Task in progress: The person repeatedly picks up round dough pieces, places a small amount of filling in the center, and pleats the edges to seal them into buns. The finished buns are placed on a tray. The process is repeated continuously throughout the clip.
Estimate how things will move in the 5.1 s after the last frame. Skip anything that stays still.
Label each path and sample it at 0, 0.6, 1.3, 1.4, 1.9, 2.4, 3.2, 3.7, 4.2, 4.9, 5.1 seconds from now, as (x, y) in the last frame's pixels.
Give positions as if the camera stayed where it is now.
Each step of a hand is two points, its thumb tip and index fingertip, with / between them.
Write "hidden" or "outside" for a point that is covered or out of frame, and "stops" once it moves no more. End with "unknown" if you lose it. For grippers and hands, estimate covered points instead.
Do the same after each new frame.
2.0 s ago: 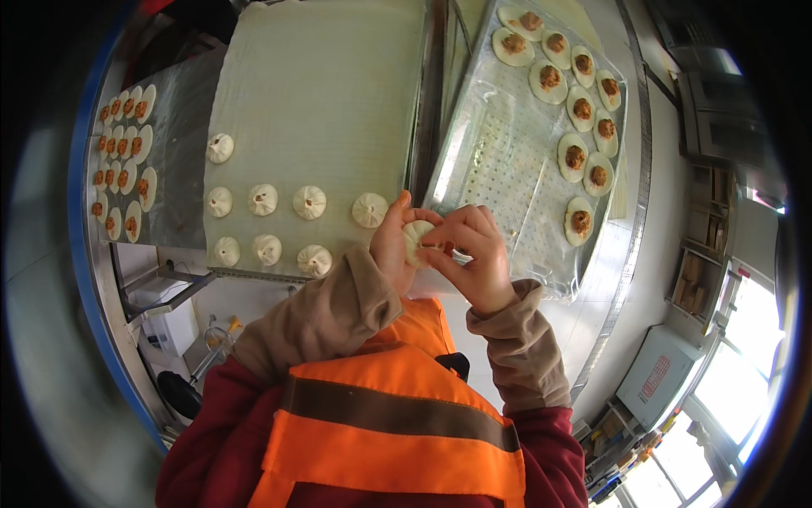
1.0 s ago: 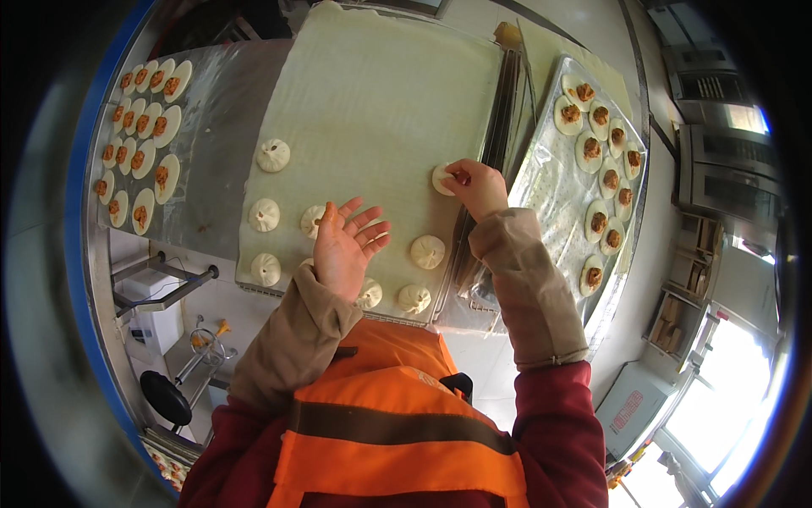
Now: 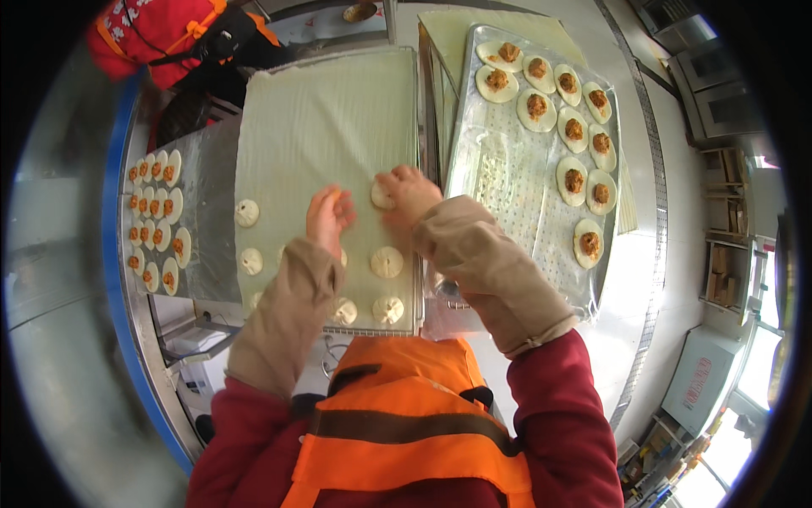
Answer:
round dough wrapper with filling: (587, 243) (587, 243) (587, 243) (587, 243) (587, 243) (588, 238) (509, 333) (464, 363) (456, 360) (455, 362) (447, 374)
left hand: (336, 187)/(338, 183) (397, 120)/(398, 97) (297, 98)/(280, 81) (293, 100)/(275, 84) (474, 153)/(480, 147) (584, 244)/(570, 226) (473, 311)/(485, 299) (450, 328)/(462, 312) (452, 327)/(455, 309) (456, 331)/(469, 319) (450, 329)/(465, 317)
right hand: (389, 210)/(382, 179) (392, 200)/(386, 174) (372, 96)/(384, 68) (370, 96)/(384, 68) (441, 307)/(436, 275) (563, 358)/(567, 341) (523, 303)/(511, 302) (479, 338)/(484, 328) (469, 343)/(472, 330) (467, 332)/(469, 315) (463, 350)/(463, 335)

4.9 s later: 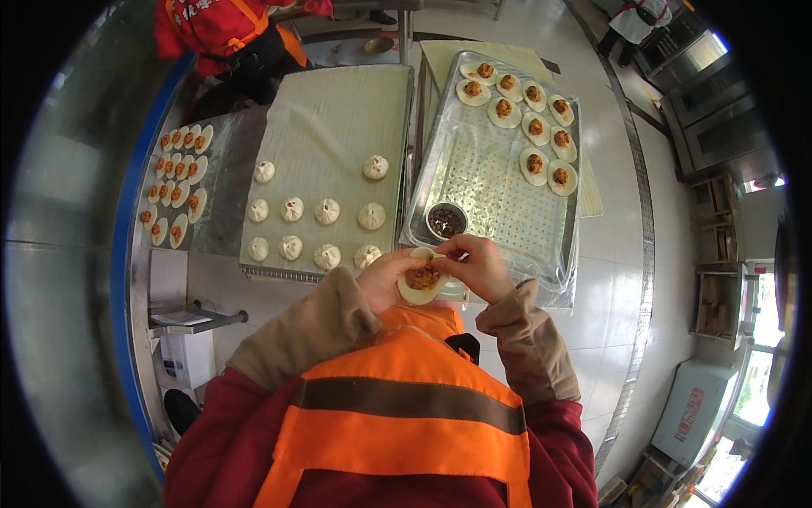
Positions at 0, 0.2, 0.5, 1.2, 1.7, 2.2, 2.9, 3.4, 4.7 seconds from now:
round dough wrapper with filling: (420, 277) (411, 281) (405, 287) (397, 258) (399, 256) (411, 260) (409, 267) (412, 265) (400, 254)
left hand: (424, 265)/(437, 259) (419, 262)/(434, 259) (419, 280)/(430, 272) (414, 273)/(426, 252) (415, 263)/(429, 243) (419, 263)/(437, 250) (419, 270)/(438, 256) (420, 259)/(438, 255) (394, 202)/(430, 231)
right hand: (434, 267)/(437, 255) (428, 274)/(429, 258) (421, 275)/(424, 267) (413, 266)/(416, 250) (420, 263)/(421, 253) (424, 259)/(430, 248) (422, 266)/(426, 252) (424, 262)/(429, 256) (420, 259)/(418, 248)

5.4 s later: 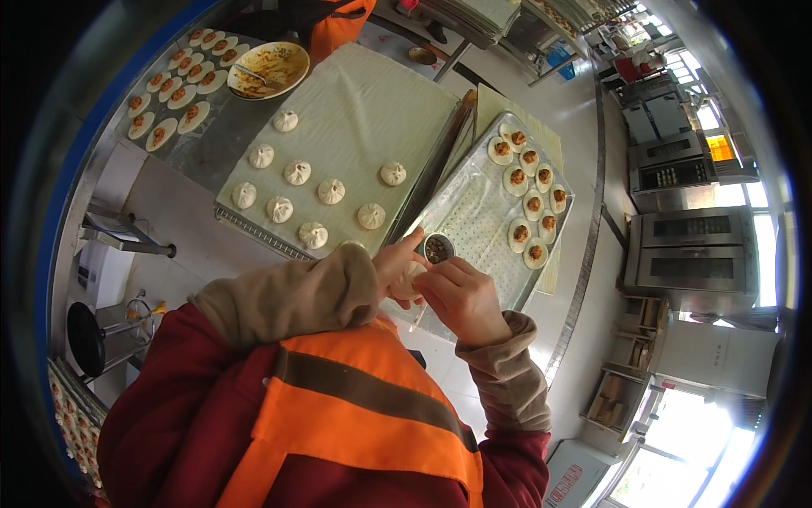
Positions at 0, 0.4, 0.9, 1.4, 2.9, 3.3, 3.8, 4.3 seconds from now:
round dough wrapper with filling: (409, 281) (416, 276) (419, 281) (421, 293) (438, 288) (438, 295) (433, 296) (417, 299)
left hand: (421, 227)/(433, 279) (425, 219)/(441, 279) (416, 226)/(446, 264) (436, 240)/(446, 284) (443, 245)/(458, 278) (439, 244)/(456, 286) (431, 243)/(454, 283) (421, 253)/(437, 290)
right hand: (427, 287)/(426, 280) (435, 285)/(436, 275) (427, 300)/(437, 281) (426, 303)/(433, 286) (439, 305)/(453, 294) (438, 310)/(448, 297) (439, 305)/(444, 299) (423, 310)/(428, 301)

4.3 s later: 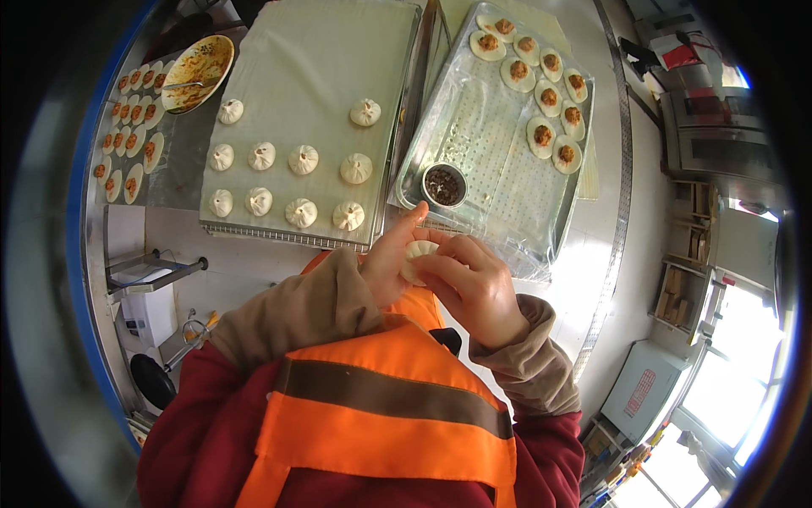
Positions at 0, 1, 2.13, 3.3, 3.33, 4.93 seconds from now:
round dough wrapper with filling: (420, 262) (397, 208) (338, 149) (307, 117) (307, 111) hidden
left hand: (415, 201)/(447, 240) (379, 191)/(406, 213) (333, 140)/(375, 147) (301, 116)/(341, 129) (294, 113)/(333, 126) (502, 72)/(483, 72)
right hand: (428, 276)/(429, 266) (449, 195)/(448, 191) (362, 196)/(359, 139) (332, 162)/(326, 128) (328, 154)/(325, 121) (529, 238)/(530, 235)

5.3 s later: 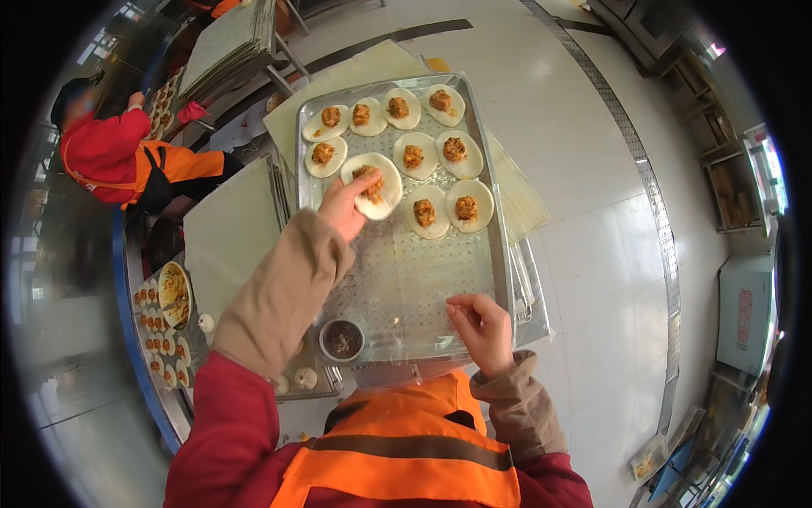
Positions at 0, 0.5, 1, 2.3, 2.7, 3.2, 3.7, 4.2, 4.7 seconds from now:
round dough wrapper with filling: (370, 185) (332, 357) (319, 384) (320, 401) (329, 400) (316, 393) (320, 385) (319, 390) (317, 392)
left hand: (370, 172)/(370, 164) (345, 333)/(349, 318) (340, 357)/(342, 342) (345, 373)/(356, 364) (357, 384)/(367, 371) (342, 384)/(354, 366) (334, 371)/(348, 352) (345, 379)/(360, 363) (339, 371)/(352, 359)
right hand: (448, 311)/(452, 299) (362, 344)/(369, 330) (345, 373)/(343, 356) (340, 390)/(336, 384) (343, 386)/(341, 376) (338, 387)/(337, 378) (345, 380)/(348, 367) (330, 390)/(323, 374) (329, 384)/(334, 376)

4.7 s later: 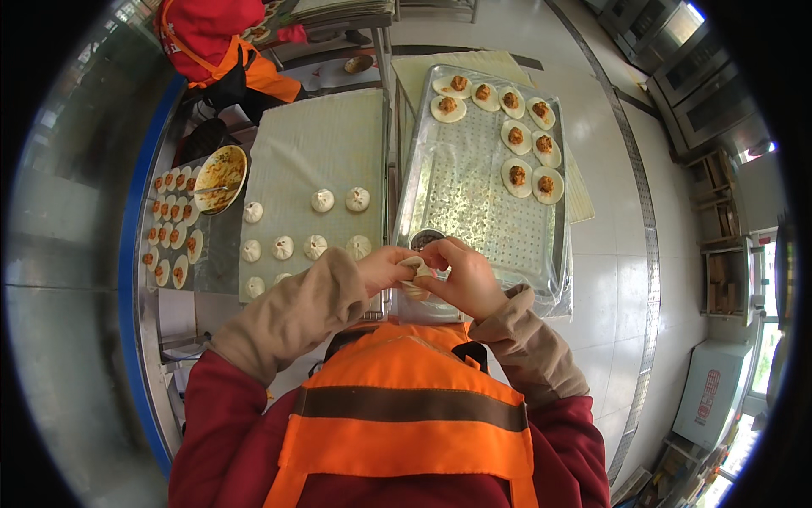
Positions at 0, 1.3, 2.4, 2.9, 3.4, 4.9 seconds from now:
round dough wrapper with filling: (416, 276) (432, 262) (423, 290) (418, 288) (425, 298) (435, 306)
left hand: (419, 275)/(432, 270) (399, 222)/(449, 246) (421, 232)/(450, 289) (397, 238)/(441, 265) (420, 249)/(449, 281) (429, 259)/(458, 293)
right hand: (424, 274)/(432, 268) (442, 267)/(452, 261) (428, 300)/(422, 286) (418, 304)/(425, 288) (425, 310)/(427, 294) (442, 317)/(446, 311)

